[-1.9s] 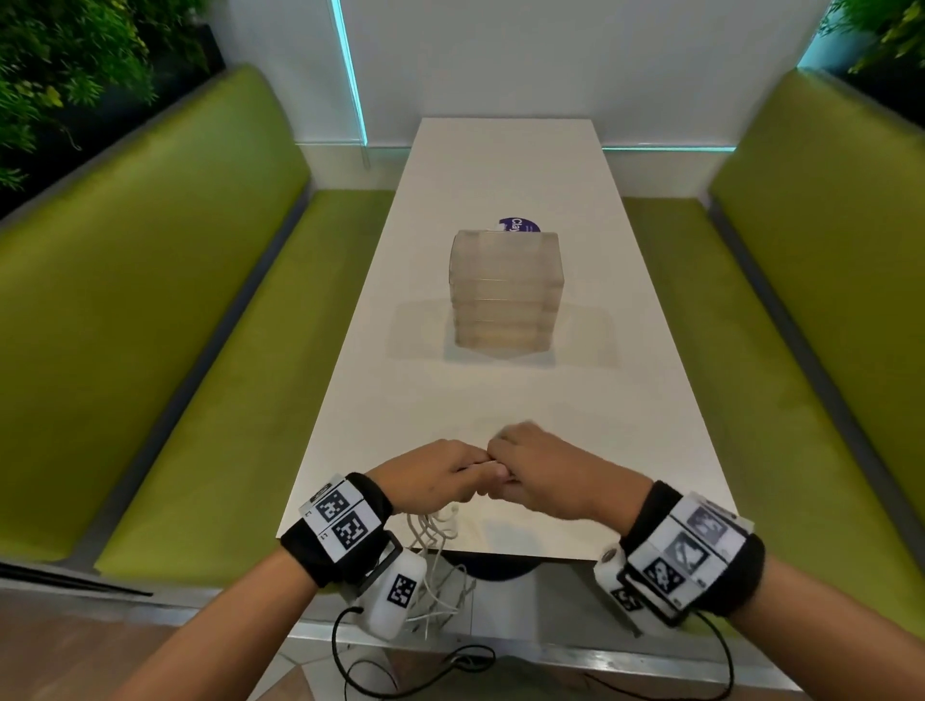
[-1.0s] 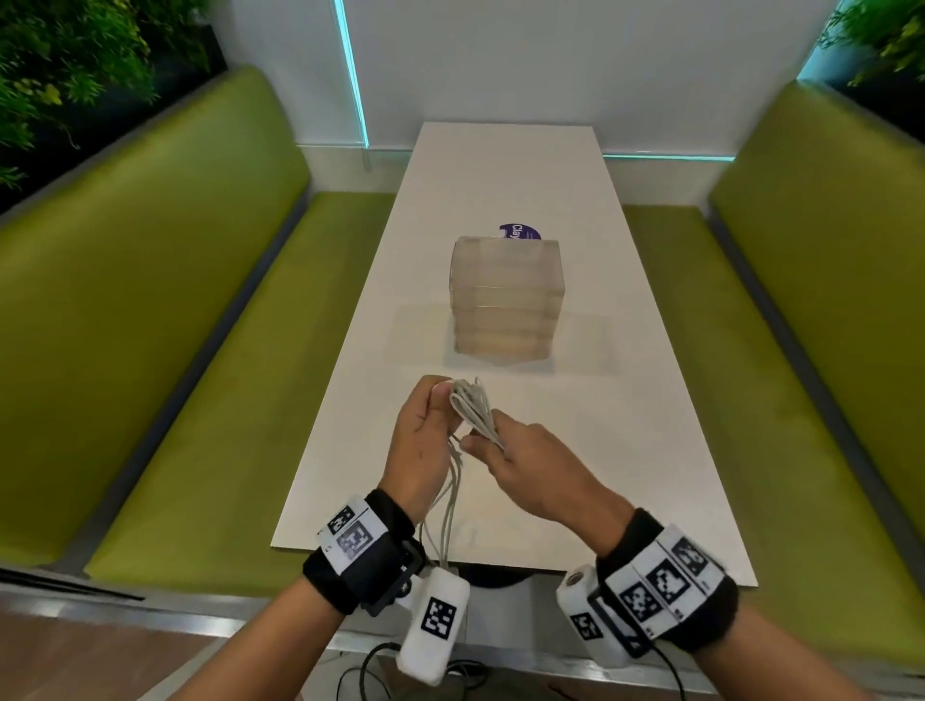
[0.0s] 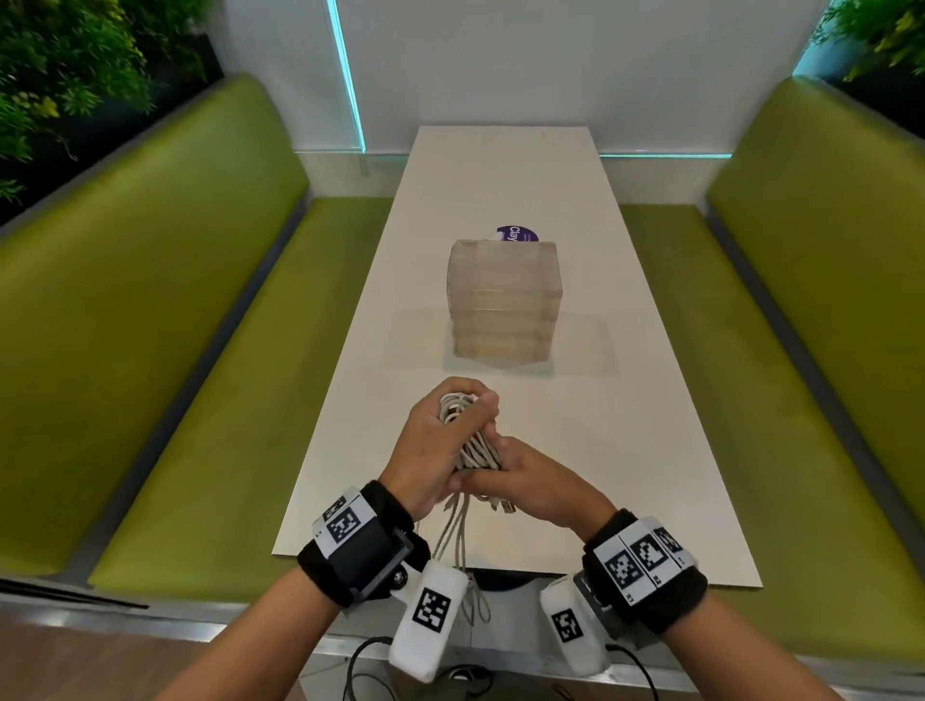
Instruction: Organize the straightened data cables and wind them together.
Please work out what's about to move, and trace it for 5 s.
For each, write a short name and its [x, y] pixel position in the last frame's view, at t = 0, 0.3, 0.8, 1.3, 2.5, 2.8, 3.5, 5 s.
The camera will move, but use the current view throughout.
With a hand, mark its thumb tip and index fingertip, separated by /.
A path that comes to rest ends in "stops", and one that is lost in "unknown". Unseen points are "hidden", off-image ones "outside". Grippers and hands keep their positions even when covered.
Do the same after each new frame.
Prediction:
bundle of white data cables: [470, 437] [477, 446] [488, 442] [548, 381] [522, 440] [509, 494] [510, 522] [488, 431]
left hand: [497, 398]/[488, 403] [507, 396]/[494, 416] [495, 386]/[502, 402] [515, 447]/[517, 467] [496, 445]/[487, 488] [477, 405]/[528, 530] [530, 543]/[500, 561] [457, 393]/[490, 384]
right hand: [453, 477]/[445, 473] [453, 470]/[468, 509] [457, 452]/[472, 491] [521, 369]/[523, 419] [516, 491]/[525, 495] [528, 503]/[533, 492] [502, 558]/[525, 553] [467, 469]/[474, 449]

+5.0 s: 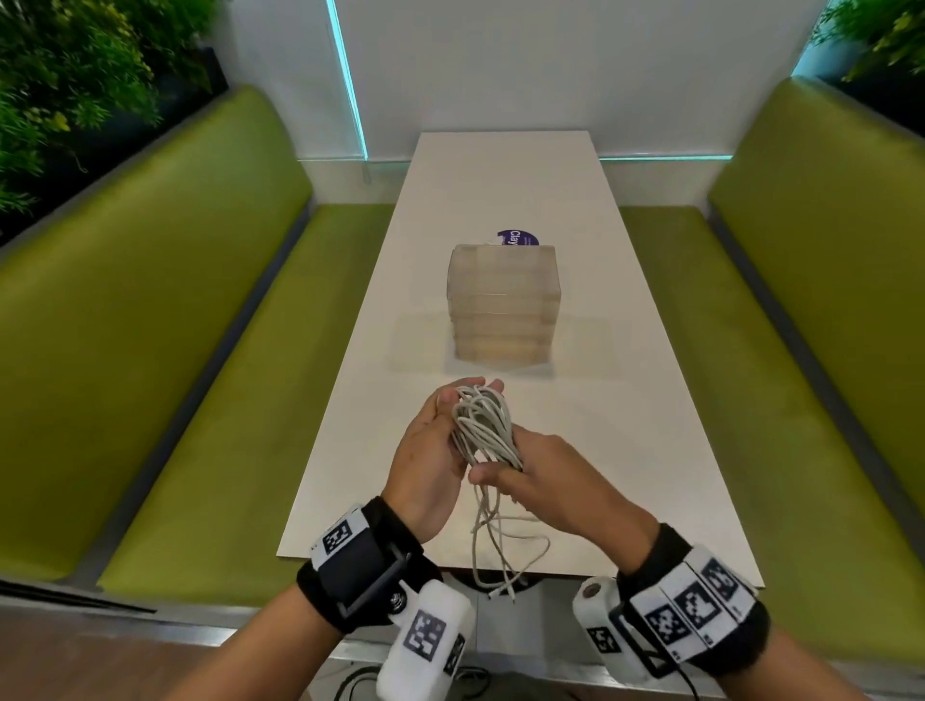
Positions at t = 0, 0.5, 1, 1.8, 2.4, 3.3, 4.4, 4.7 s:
bundle of white data cables: [486, 432] [473, 446] [480, 449] [548, 393] [513, 430] [502, 481] [527, 369] [491, 395]
left hand: [455, 395]/[487, 386] [514, 432]/[494, 404] [517, 419]/[499, 423] [516, 468]/[507, 508] [502, 460]/[505, 487] [529, 493]/[523, 516] [464, 385]/[477, 403] [450, 368]/[471, 375]
right hand: [465, 470]/[472, 450] [452, 485]/[457, 497] [452, 487]/[456, 493] [512, 399]/[517, 432] [515, 469]/[528, 472] [508, 520]/[525, 507] [505, 394]/[530, 428] [461, 426]/[467, 400]

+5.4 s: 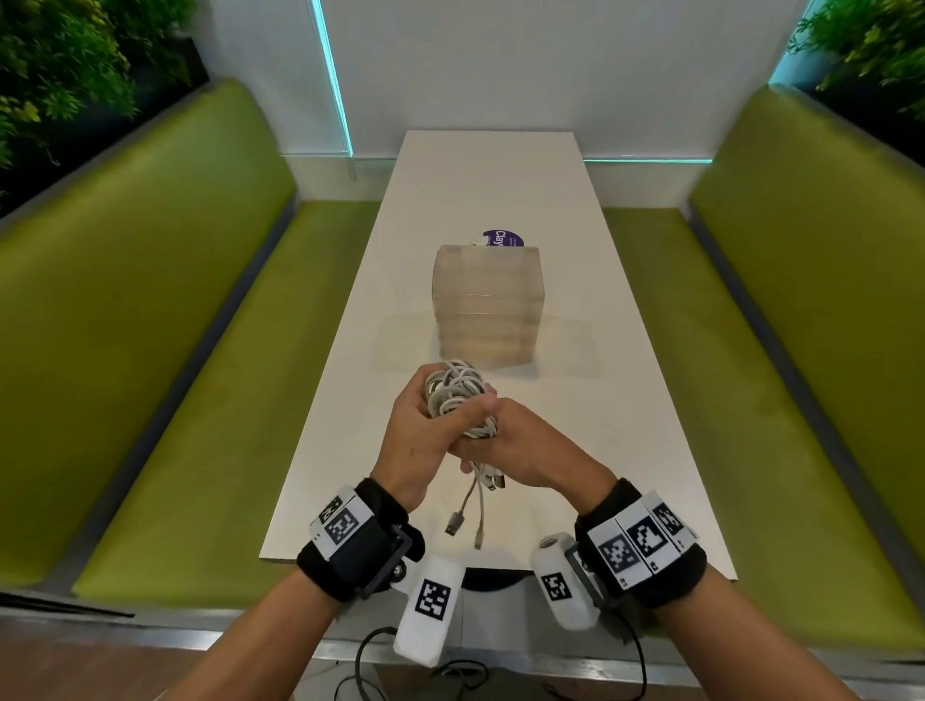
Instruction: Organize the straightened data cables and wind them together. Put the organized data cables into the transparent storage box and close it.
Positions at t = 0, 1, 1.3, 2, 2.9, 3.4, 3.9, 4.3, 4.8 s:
bundle of white data cables: [464, 408] [529, 366] [493, 403] [502, 407] [470, 425] [438, 407] [388, 390] [400, 407] [420, 433]
transparent storage box with drawers: [488, 304] [488, 304] [488, 304] [488, 304] [488, 304] [488, 304] [485, 297] [496, 355] [501, 389]
left hand: [495, 398]/[471, 375] [486, 442]/[493, 457] [477, 441]/[484, 462] [488, 425]/[462, 385] [501, 394]/[493, 361] [462, 378]/[446, 366] [405, 356]/[394, 344] [428, 366]/[416, 361] [458, 394]/[447, 391]
right hand: [446, 438]/[446, 441] [496, 380]/[502, 416] [482, 437]/[486, 426] [480, 446]/[485, 442] [454, 444]/[440, 455] [446, 435]/[456, 426] [458, 334]/[469, 304] [515, 390]/[514, 366] [524, 420]/[520, 403]

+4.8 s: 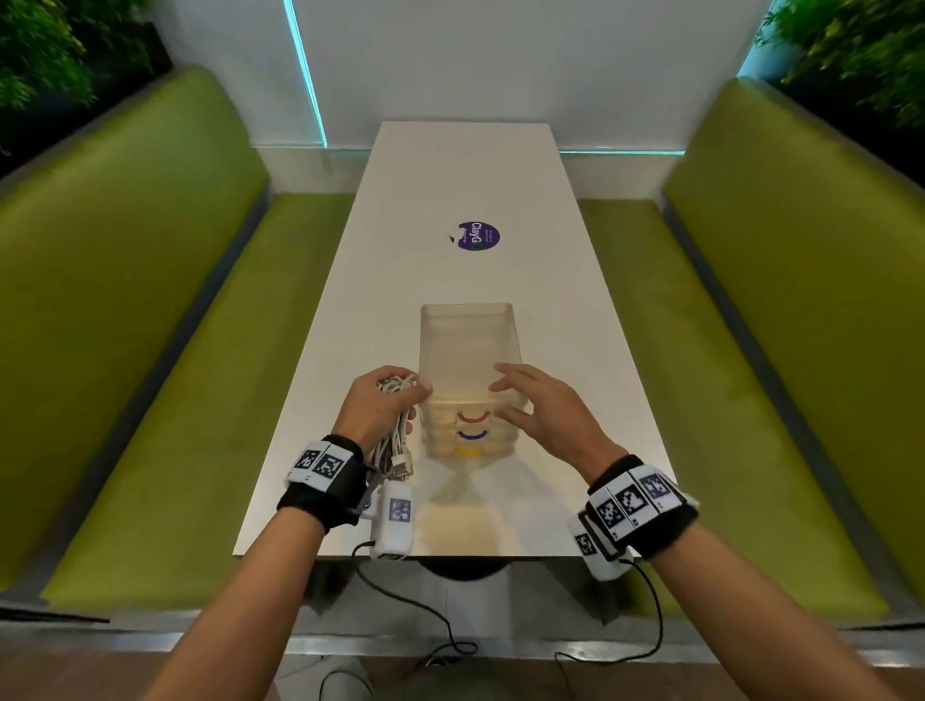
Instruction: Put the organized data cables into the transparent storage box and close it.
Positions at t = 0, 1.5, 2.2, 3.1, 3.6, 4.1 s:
bundle of white data cables: [393, 425] [393, 425] [393, 434] [478, 469] [463, 459] [463, 470]
clear drawer with yellow handle: [470, 447] [465, 481] [467, 504] stops
left hand: [430, 385]/[420, 382] [428, 384]/[421, 389] [421, 372]/[421, 367] [442, 362]/[433, 329] [449, 401]/[465, 370] [453, 402]/[465, 370]
right hand: [496, 410]/[493, 393] [479, 502]/[469, 492] [429, 452]/[428, 415] [481, 487]/[485, 480] [476, 470]/[477, 466] [447, 501]/[470, 467]

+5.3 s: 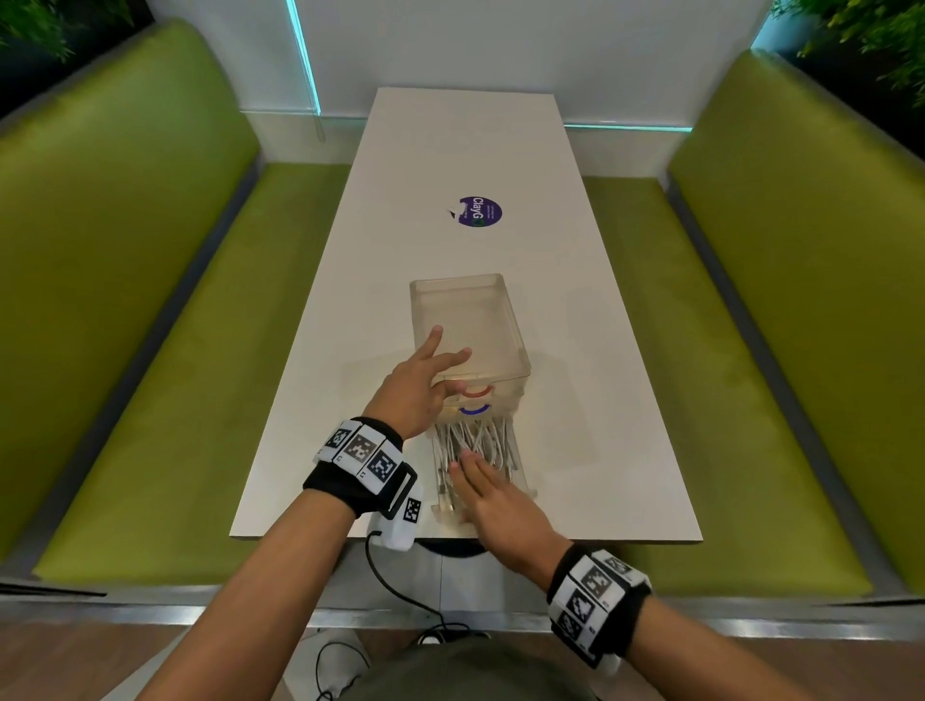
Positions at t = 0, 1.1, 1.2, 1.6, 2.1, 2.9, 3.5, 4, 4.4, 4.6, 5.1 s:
clear drawer with yellow handle: [478, 470] [474, 440] [475, 440] [470, 435] [474, 432] [469, 430] stops
left hand: [451, 382]/[469, 350] [451, 381]/[470, 350] [460, 382]/[470, 344] [450, 452]/[428, 387] [449, 443]/[433, 388] [456, 431]/[436, 389] [454, 419]/[433, 393] [450, 420]/[433, 393] [444, 424]/[429, 410] [460, 430]/[433, 412] [454, 430]/[432, 412]
right hand: [479, 536]/[458, 477] [485, 470]/[489, 441] [501, 464]/[526, 421] [474, 445]/[512, 391] [465, 420]/[508, 402] [475, 442]/[510, 416] [475, 459]/[461, 429] [489, 448]/[469, 426] [504, 432]/[503, 429] [486, 427]/[525, 406] [471, 456]/[458, 426]

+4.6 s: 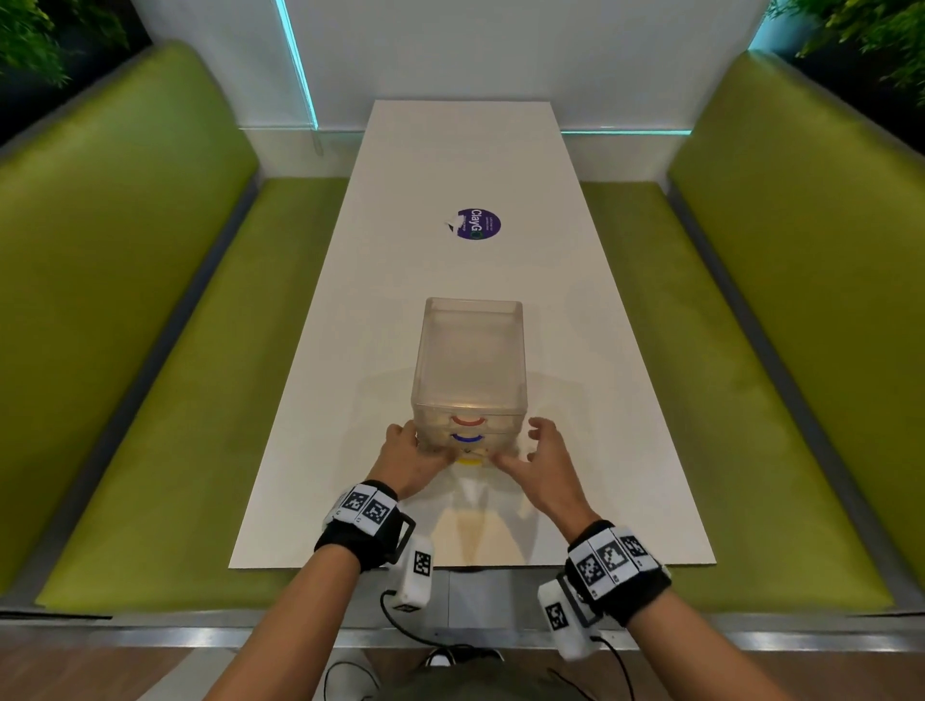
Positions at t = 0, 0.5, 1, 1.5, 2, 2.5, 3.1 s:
transparent storage box with drawers: [470, 377] [468, 376] [470, 377] [472, 377] [467, 374] [467, 376] [449, 375]
clear drawer with yellow handle: [468, 455] [466, 452] [467, 455] [471, 453] [467, 448] [467, 448] [434, 447]
left hand: [461, 453]/[434, 434] [455, 454]/[433, 433] [446, 451]/[430, 430] [447, 448]/[428, 426] [444, 440]/[429, 424] [438, 443]/[421, 421] [380, 610]/[373, 618]
right hand: [488, 450]/[527, 426] [473, 481]/[459, 449] [486, 515]/[482, 493] [503, 483]/[491, 454] [500, 454]/[521, 434] [499, 450]/[512, 400] [488, 393]/[492, 376]

